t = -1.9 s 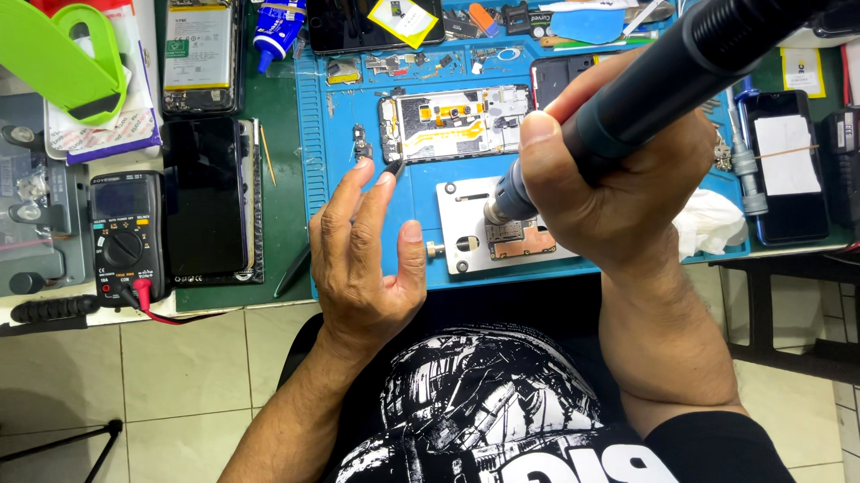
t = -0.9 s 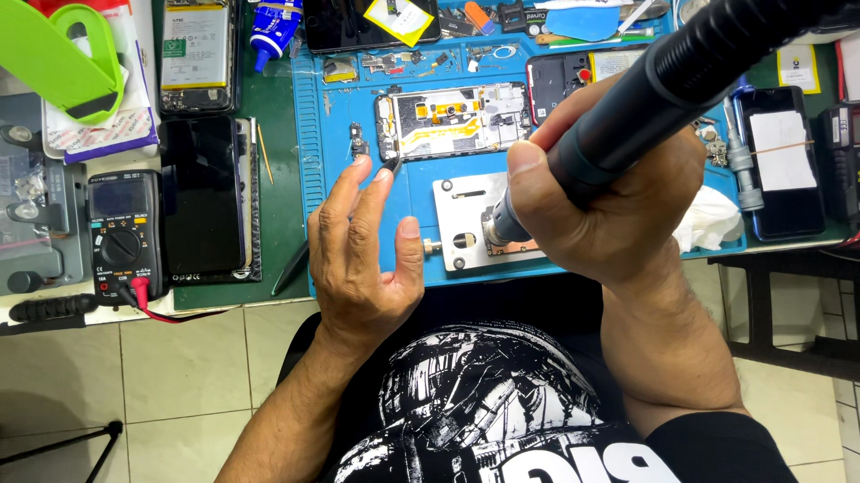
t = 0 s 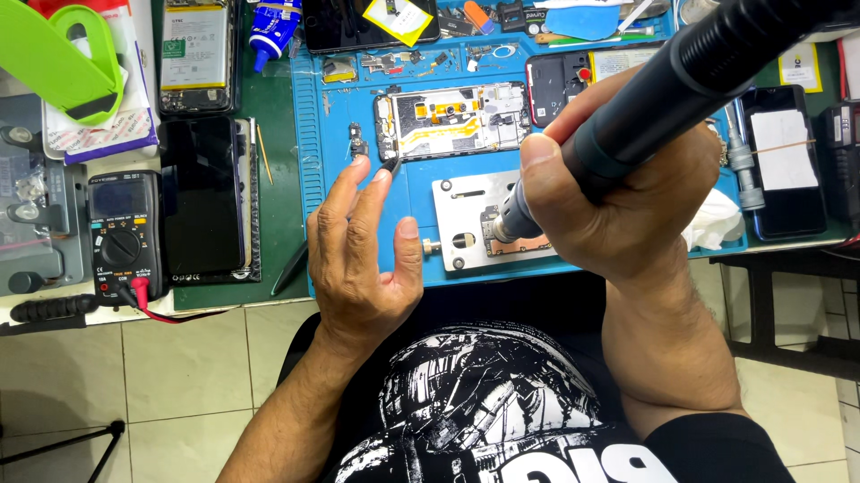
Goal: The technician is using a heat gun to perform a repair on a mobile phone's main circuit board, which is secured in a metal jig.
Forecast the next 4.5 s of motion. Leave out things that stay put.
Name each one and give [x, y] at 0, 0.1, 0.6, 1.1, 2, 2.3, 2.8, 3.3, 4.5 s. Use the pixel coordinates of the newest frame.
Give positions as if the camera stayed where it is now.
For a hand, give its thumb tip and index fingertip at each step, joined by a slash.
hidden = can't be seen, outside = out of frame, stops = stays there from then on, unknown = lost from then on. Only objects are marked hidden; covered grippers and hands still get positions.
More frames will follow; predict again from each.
dark grey heat gun: [607, 148] [613, 143] [616, 144] [620, 145] [606, 151] [607, 153] [590, 165] [601, 174] [687, 171]
right hand: [537, 133]/[555, 143] [544, 125]/[565, 134] [546, 129]/[562, 137] [550, 129]/[566, 144] [538, 129]/[556, 140] [540, 137]/[558, 147] [523, 151]/[541, 162] [530, 165]/[550, 171] [609, 152]/[630, 160]

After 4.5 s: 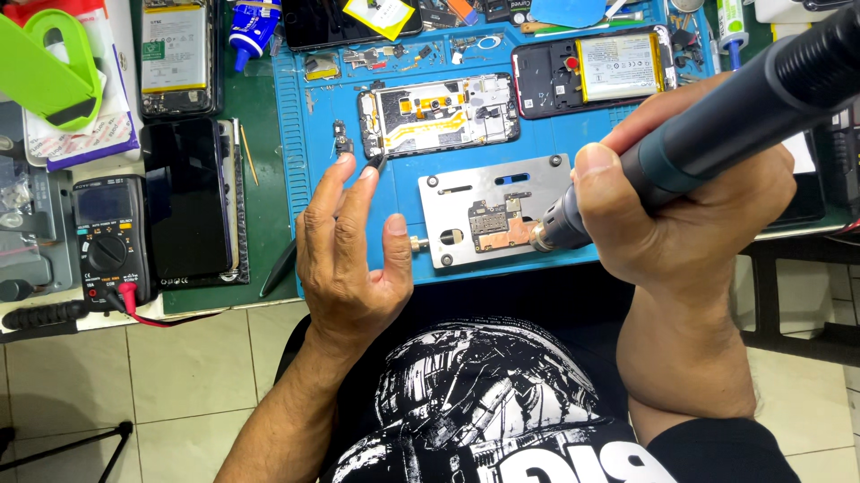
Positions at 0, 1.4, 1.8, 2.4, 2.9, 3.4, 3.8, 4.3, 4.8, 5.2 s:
dark grey heat gun: [672, 157] [784, 156] [790, 158] [799, 171] [792, 177] [748, 167] [707, 164] [716, 159] [710, 158] [699, 166]
phone main circuit board: [501, 227] [505, 231] [506, 236] [481, 232] [500, 229] stops
left hand: [391, 217]/[369, 177] [487, 271]/[468, 214] [491, 269]/[469, 221] [513, 248]/[485, 198] [495, 272]/[464, 199] [474, 258]/[459, 216] [440, 245]/[427, 218] [437, 242]/[423, 222] [432, 234]/[422, 221] [428, 231]/[421, 219]
right hand: [592, 141]/[614, 147] outside/[845, 111] outside outside outside/[828, 139] [839, 96]/[754, 127] [618, 134]/[638, 148] [634, 128]/[643, 147] [625, 136]/[638, 157] [615, 143]/[628, 163]

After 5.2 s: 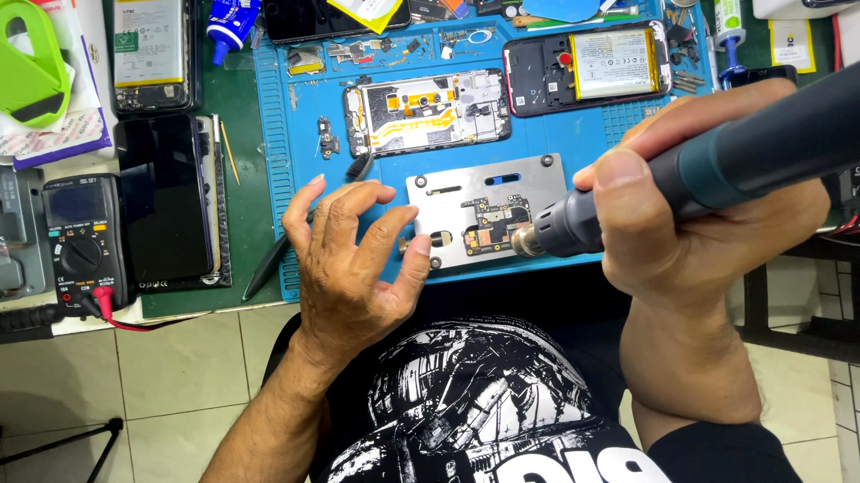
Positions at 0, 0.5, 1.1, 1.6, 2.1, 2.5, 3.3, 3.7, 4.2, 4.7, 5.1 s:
dark grey heat gun: [703, 169] [669, 173] [672, 170] [680, 162] [644, 170] [639, 173] [656, 166] [664, 154] [687, 150] [675, 158] [662, 161]
right hand: [616, 144]/[629, 164] [587, 144]/[609, 156] [592, 142]/[612, 159] [606, 138]/[626, 149] [566, 149]/[584, 162] [562, 149]/[584, 164] [579, 142]/[605, 151] [584, 130]/[606, 139] [604, 127]/[618, 146] [594, 135]/[610, 151] [585, 138]/[604, 149]

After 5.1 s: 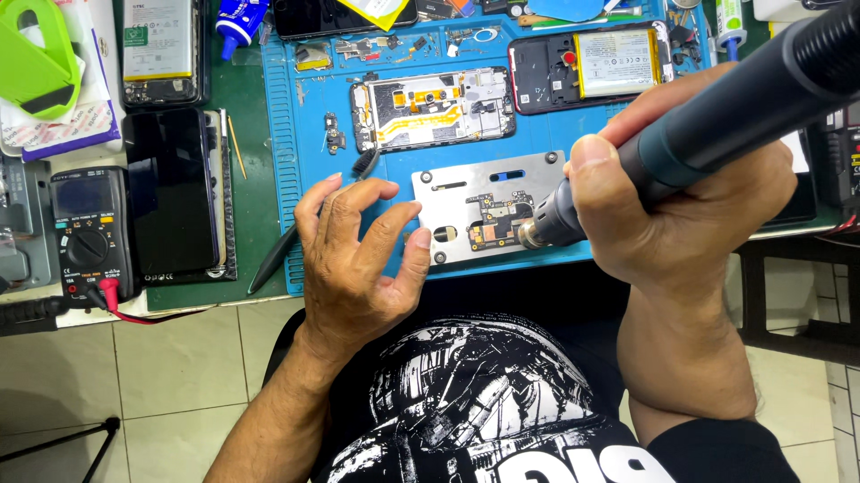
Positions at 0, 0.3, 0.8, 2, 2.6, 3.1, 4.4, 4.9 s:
dark grey heat gun: [666, 153] [667, 150] [669, 135] [634, 156] [604, 166] [589, 171] [630, 133] [655, 121]
right hand: [591, 131]/[609, 142] [589, 129]/[609, 140] [589, 111]/[609, 126] [561, 136]/[577, 148] [533, 147]/[555, 158] [514, 154]/[538, 166] [554, 111]/[567, 128] [571, 100]/[589, 116]

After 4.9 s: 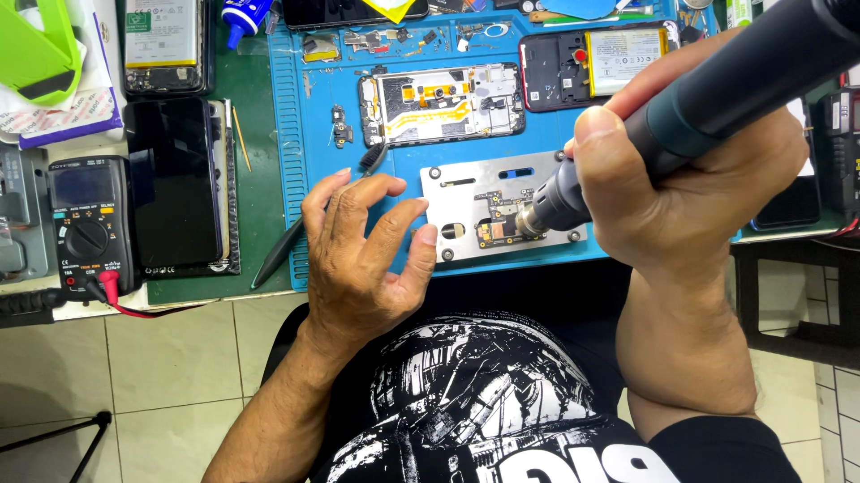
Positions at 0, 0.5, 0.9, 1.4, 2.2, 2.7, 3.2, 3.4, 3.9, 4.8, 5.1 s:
dark grey heat gun: [675, 121] [657, 116] [643, 120] [641, 120] [635, 115] [636, 102] [628, 103] [630, 94] [621, 95] [619, 100] [615, 86]
right hand: [590, 98]/[606, 114] [578, 95]/[593, 111] [570, 102]/[585, 112] [565, 102]/[584, 113] [559, 93]/[578, 108] [561, 82]/[575, 96] [554, 82]/[574, 97] [553, 74]/[574, 90] [550, 74]/[566, 90] [544, 81]/[566, 94] [539, 68]/[563, 81]

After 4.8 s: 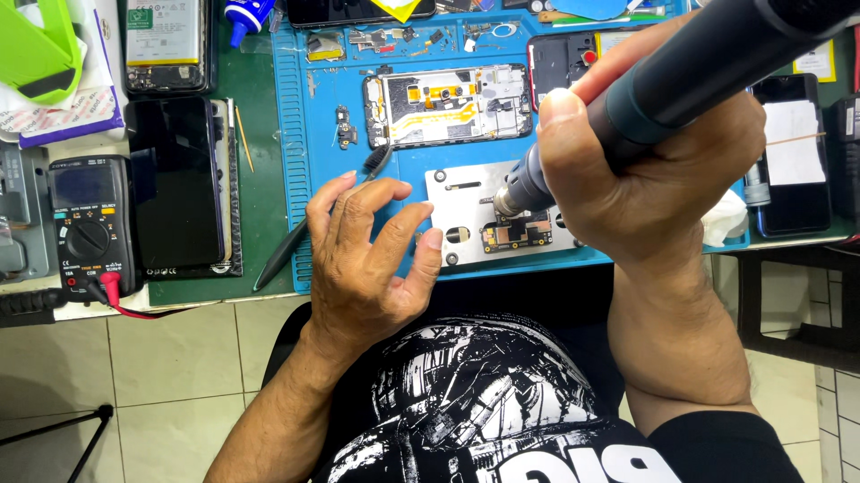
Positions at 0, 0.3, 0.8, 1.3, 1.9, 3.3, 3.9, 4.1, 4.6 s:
dark grey heat gun: [634, 107] [630, 92] [654, 98] [660, 102] [663, 103] [657, 115] stops
right hand: [557, 85]/[578, 99] [552, 73]/[576, 86] [575, 75]/[597, 90] [583, 77]/[604, 96] [584, 81]/[605, 95] [583, 89]/[600, 107] stops

